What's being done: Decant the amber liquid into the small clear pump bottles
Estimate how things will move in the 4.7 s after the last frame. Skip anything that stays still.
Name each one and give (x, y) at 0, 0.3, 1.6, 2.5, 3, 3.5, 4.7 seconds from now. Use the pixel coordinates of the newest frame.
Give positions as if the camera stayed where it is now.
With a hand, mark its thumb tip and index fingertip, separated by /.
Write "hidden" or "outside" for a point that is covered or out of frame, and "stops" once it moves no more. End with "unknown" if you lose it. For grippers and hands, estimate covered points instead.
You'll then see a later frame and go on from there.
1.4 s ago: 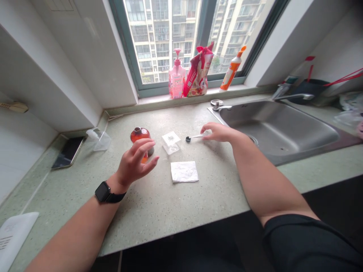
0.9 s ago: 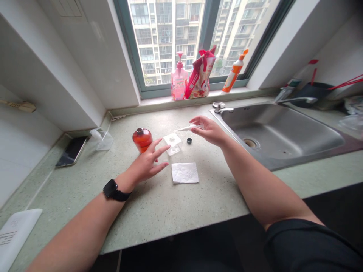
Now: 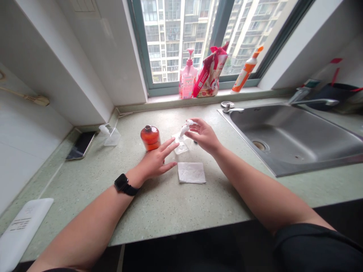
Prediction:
small clear square bottle: (181, 147) (180, 147) (181, 145) (181, 145) (181, 145) (172, 146) (158, 130)
white pump head with tube: (187, 125) (182, 132) (182, 133) (181, 134) (182, 133) (184, 136) (136, 131)
left hand: (175, 163)/(180, 144) (174, 162)/(180, 144) (174, 162)/(180, 144) (175, 162)/(179, 145) (175, 162)/(180, 144) (178, 160)/(167, 132) (161, 153)/(140, 128)
right hand: (183, 134)/(186, 124) (180, 138)/(180, 128) (187, 141)/(184, 125) (187, 136)/(186, 126) (182, 139)/(179, 130) (183, 143)/(178, 136) (199, 130)/(189, 119)

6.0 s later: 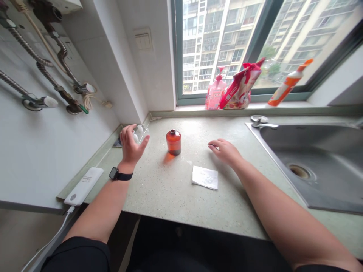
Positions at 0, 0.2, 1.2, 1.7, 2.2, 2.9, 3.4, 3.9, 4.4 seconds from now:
amber bottle: (174, 143) (174, 143) (176, 144) (176, 144) (176, 144) (177, 143) (177, 143) (176, 143) (160, 132)
black bottle cap: (210, 145) (211, 144) (175, 130) (176, 132) (175, 132) (177, 133) (177, 133) (176, 133) (158, 124)
left hand: (148, 137)/(136, 126) (169, 139)/(159, 126) (181, 149)/(175, 133) (181, 149)/(176, 133) (180, 149)/(175, 133) (181, 149)/(175, 133) (181, 149)/(175, 133) (181, 149)/(176, 134) (166, 136)/(155, 125)
right hand: (209, 146)/(208, 147) (208, 147)/(207, 147) (175, 129)/(178, 129) (177, 133)/(175, 132) (176, 133)/(176, 132) (185, 121)/(184, 126) (182, 127)/(181, 125) (175, 133)/(174, 132) (180, 128)/(181, 124)

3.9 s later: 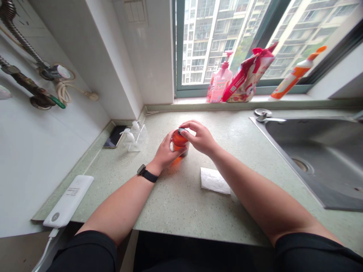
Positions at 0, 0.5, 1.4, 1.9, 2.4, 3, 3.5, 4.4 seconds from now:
amber bottle: (180, 143) (161, 130) (151, 129) stops
black bottle cap: (181, 131) (158, 120) (147, 120) stops
left hand: (186, 149)/(179, 131) (168, 134)/(155, 122) (157, 133)/(144, 117) (181, 146)/(170, 154) (186, 151)/(172, 157) (185, 152)/(171, 156) (185, 152)/(171, 156) (156, 131)/(142, 119)
right hand: (180, 132)/(178, 130) (187, 126)/(187, 120) (189, 128)/(187, 123) (210, 120)/(207, 125) (202, 149)/(204, 160) (206, 145)/(211, 158) (207, 146)/(212, 157) (207, 145)/(209, 156)

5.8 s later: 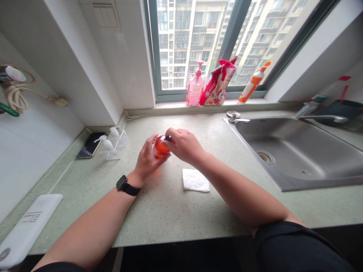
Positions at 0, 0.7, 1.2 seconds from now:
right hand: (163, 142)/(167, 141) (165, 141)/(164, 134) (165, 142)/(168, 140)

